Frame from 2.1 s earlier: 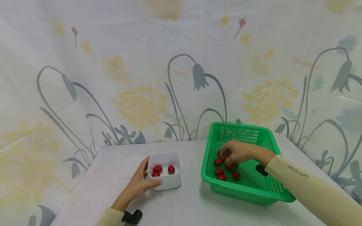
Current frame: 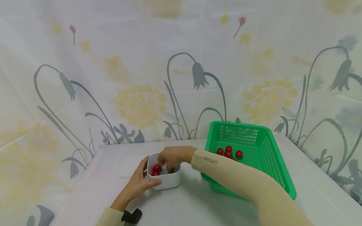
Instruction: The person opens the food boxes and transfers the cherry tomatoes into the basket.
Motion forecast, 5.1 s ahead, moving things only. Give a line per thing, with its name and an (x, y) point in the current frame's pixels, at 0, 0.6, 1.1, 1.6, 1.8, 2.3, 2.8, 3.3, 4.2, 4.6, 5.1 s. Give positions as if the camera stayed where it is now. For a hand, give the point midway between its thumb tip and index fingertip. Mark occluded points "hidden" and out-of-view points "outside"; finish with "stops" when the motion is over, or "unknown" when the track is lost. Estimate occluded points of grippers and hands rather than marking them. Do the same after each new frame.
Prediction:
red cherry tomato: (171, 170) hidden hidden (163, 167) (163, 160) (184, 143) (217, 139) (222, 142) (219, 146) stops
right hand: (166, 169) (169, 171) (167, 173) (167, 172) (166, 165) (184, 146) (216, 140) (222, 143) (219, 137) (202, 133) (172, 152)

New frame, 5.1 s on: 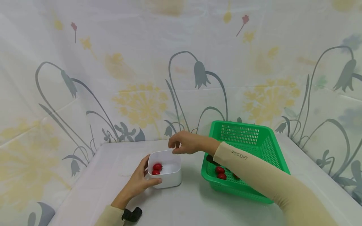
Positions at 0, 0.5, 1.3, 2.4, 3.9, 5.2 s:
red cherry tomato: (157, 167) (157, 167) (157, 168) (161, 168) (212, 139) (235, 154)
right hand: (173, 151) (160, 165) (158, 175) (164, 173) (211, 141) (235, 152)

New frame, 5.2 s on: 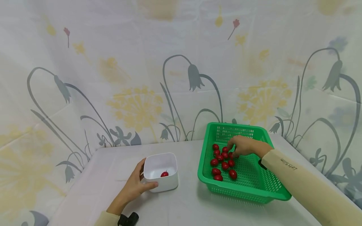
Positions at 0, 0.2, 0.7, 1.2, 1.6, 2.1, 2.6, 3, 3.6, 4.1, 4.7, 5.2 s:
red cherry tomato: (165, 175) (165, 175) (165, 175) (165, 175) (165, 175) (165, 175) (165, 175) (163, 174) (161, 172) (159, 171) stops
right hand: (231, 153) (231, 152) (216, 140) (186, 146) (170, 153) (160, 163) (161, 172) (157, 178) (158, 175) (160, 171) (160, 176) (161, 176)

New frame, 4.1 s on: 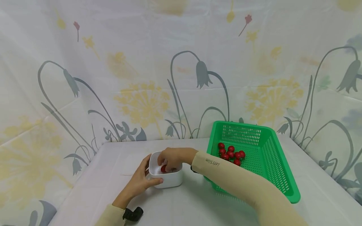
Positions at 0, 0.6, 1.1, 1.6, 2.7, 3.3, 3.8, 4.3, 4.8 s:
red cherry tomato: (164, 168) (162, 167) (161, 168) (161, 168) (212, 140) (240, 150) (244, 160) (249, 166) (249, 166)
right hand: (165, 168) (165, 173) (166, 173) (165, 172) (212, 141) (239, 154) (243, 159) (242, 159) (232, 150)

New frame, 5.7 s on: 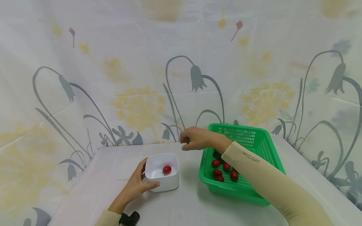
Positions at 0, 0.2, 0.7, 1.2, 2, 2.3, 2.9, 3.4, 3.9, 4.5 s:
red cherry tomato: (167, 169) (167, 169) (167, 169) (167, 169) (160, 170) (160, 170) (160, 169) (169, 148) (210, 142) (227, 150)
right hand: (183, 147) (173, 151) (161, 160) (163, 169) (165, 174) (164, 174) (164, 173) (170, 151) (210, 143) (229, 150)

